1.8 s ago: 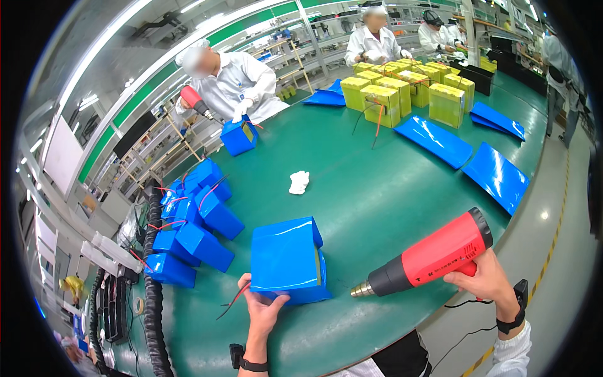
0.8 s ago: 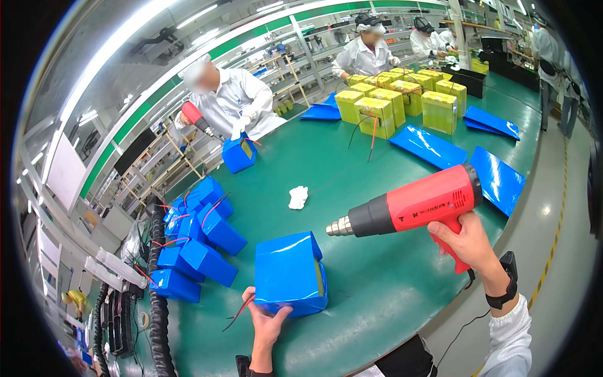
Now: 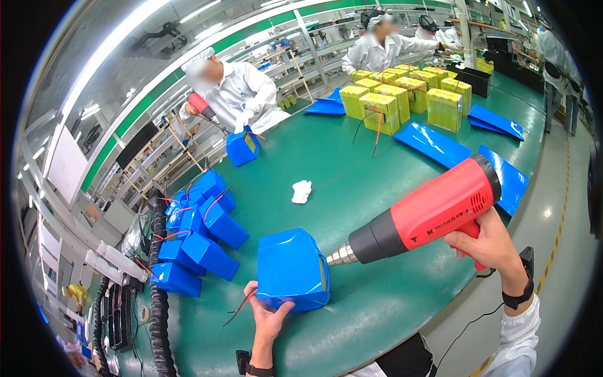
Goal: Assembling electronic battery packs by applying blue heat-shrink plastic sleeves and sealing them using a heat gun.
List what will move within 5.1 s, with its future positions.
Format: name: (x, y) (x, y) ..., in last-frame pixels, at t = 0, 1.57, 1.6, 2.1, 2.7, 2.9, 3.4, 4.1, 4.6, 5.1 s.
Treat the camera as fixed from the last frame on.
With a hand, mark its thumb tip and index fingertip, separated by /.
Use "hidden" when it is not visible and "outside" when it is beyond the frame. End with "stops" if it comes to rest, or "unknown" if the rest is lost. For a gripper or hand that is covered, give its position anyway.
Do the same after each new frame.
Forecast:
red and black heat gun: (426, 213) (422, 207) (420, 207) (427, 240) (480, 243) (500, 243) (498, 281) (466, 288) (463, 285) (477, 274)
battery pack in blue heat-shrink sleeve: (293, 270) (292, 270) (292, 270) (290, 271) (313, 278) (321, 278) (325, 283) (324, 284) (322, 282) (321, 280)
left hand: (294, 302)/(259, 284) (281, 302)/(253, 280) (280, 302)/(252, 280) (277, 300)/(253, 283) (356, 325)/(321, 307) (399, 318)/(376, 280) (347, 290)/(367, 280) (343, 243)/(348, 254) (340, 240)/(349, 248) (338, 239)/(353, 239)
right hand: (444, 239)/(447, 211) (435, 237)/(444, 204) (434, 236)/(442, 204) (437, 267)/(443, 234) (487, 268)/(499, 244) (508, 267)/(515, 256) (505, 301)/(512, 289) (474, 308)/(484, 293) (470, 308)/(478, 294) (482, 301)/(492, 285)

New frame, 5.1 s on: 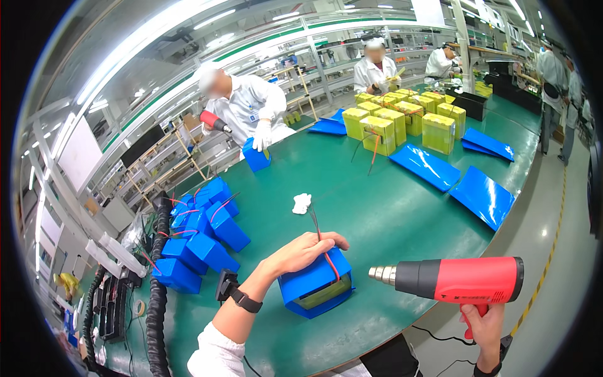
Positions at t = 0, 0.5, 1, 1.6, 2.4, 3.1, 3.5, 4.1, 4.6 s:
red and black heat gun: (459, 280) (462, 284) (432, 311) (417, 315) (421, 308) (421, 296) (411, 272) (433, 270) (445, 279)
battery pack in blue heat-shrink sleeve: (316, 280) (316, 280) (314, 280) (294, 283) (291, 283) (291, 282) (290, 281) (290, 283) (265, 291)
left hand: (333, 243)/(346, 245) (327, 242)/(345, 229) (326, 233)/(340, 247) (271, 238)/(283, 245) (285, 223)/(299, 232) (288, 222)/(300, 229) (286, 221)/(299, 228) (296, 225)/(308, 246) (218, 263)/(233, 273)
right hand: (463, 304)/(474, 291) (468, 307)/(480, 290) (439, 333)/(456, 308) (421, 338)/(438, 317) (432, 328)/(444, 310) (428, 323)/(439, 300) (419, 300)/(431, 278) (442, 295)/(454, 274) (455, 301)/(465, 286)

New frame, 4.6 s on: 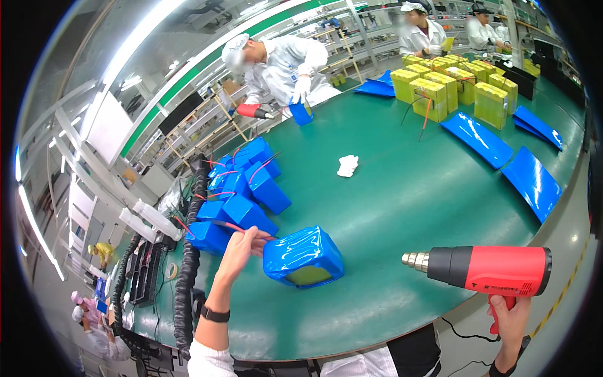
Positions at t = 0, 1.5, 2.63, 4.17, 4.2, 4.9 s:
red and black heat gun: (488, 269) (378, 168) (475, 234) (342, 185) (330, 186) (301, 173)
left hand: (255, 226)/(270, 237) (243, 226)/(264, 229) (275, 235)/(282, 228) (245, 222)/(261, 220) stops
right hand: (494, 296)/(505, 280) (406, 212)/(427, 115) (485, 267)/(501, 242) (356, 218)/(367, 110) (338, 217)/(352, 110) (308, 196)/(299, 103)

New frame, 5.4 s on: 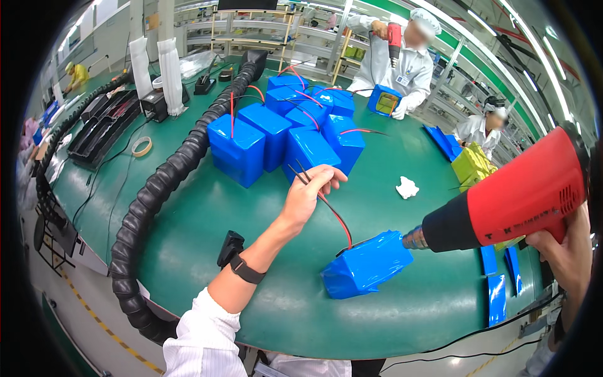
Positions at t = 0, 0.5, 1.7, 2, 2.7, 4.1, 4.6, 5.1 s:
red and black heat gun: (504, 202) (489, 192) (453, 330) (401, 352) (388, 356) (412, 357) (414, 355) (411, 361)
battery pack in blue heat-shrink sleeve: (367, 266) (367, 266) (368, 262) (365, 260) (350, 257) (380, 270) (377, 270) (383, 275)
left hand: (330, 171)/(344, 182) (328, 170)/(342, 180) (359, 239)/(366, 240) (346, 234)/(352, 238) (313, 271)/(324, 243) (360, 292)/(356, 278) (355, 297)/(358, 277) (362, 299)/(369, 290)
right hand: (527, 241)/(549, 183) (508, 227)/(525, 187) (452, 349)/(453, 346) (406, 368)/(414, 361) (380, 375)/(396, 364) (406, 376)/(413, 369) (408, 373)/(415, 365) outside/(409, 373)

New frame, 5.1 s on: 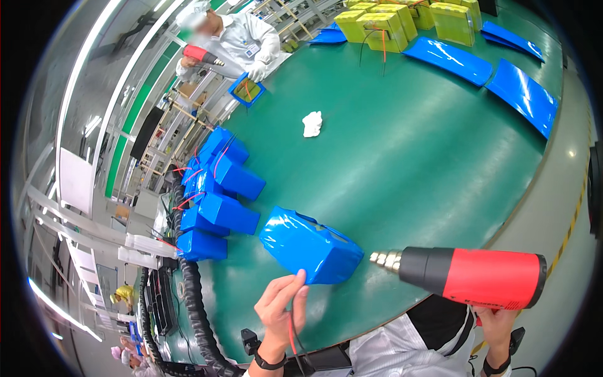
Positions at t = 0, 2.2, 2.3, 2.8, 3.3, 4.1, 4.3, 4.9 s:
red and black heat gun: (473, 276) (470, 274) (468, 273) (460, 278) (462, 278) (434, 271) (436, 273) (441, 243)
battery pack in blue heat-shrink sleeve: (310, 247) (322, 248) (321, 249) (321, 248) (306, 252) (292, 246) (291, 248) (283, 248)
left hand: (304, 284)/(301, 273) (322, 270)/(312, 252) (321, 271)/(314, 254) (317, 272)/(312, 255) (283, 288)/(284, 277) (266, 280)/(259, 264) (264, 281)/(260, 265) (263, 291)/(248, 269)
right hand: (471, 307)/(481, 291) (473, 304)/(490, 280) (470, 307)/(485, 284) (463, 311)/(477, 286) (461, 312)/(479, 287) (438, 302)/(453, 275) (443, 302)/(457, 278) (454, 284)/(465, 252)

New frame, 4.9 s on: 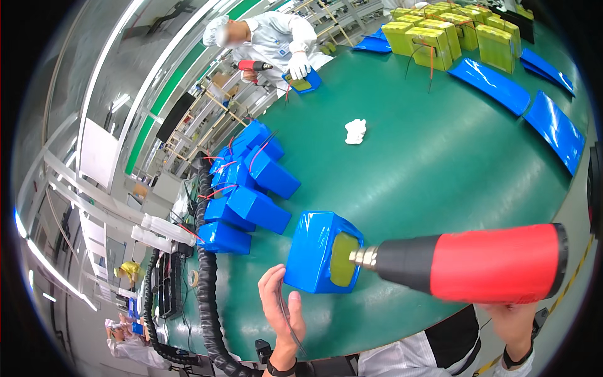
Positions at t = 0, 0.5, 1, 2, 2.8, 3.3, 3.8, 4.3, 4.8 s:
red and black heat gun: (471, 266) (518, 201) (301, 134) (477, 114) (432, 99) (374, 76) (331, 109) (312, 100) (335, 82)
battery pack in blue heat-shrink sleeve: (323, 253) (318, 252) (316, 256) (356, 257) stops
left hand: (293, 293)/(280, 269) (291, 283)/(283, 264) (269, 259)/(286, 242) (363, 307)/(371, 306) unknown
right hand: (477, 306)/(491, 276) (542, 237)/(557, 197) (346, 175)/(315, 69) unknown

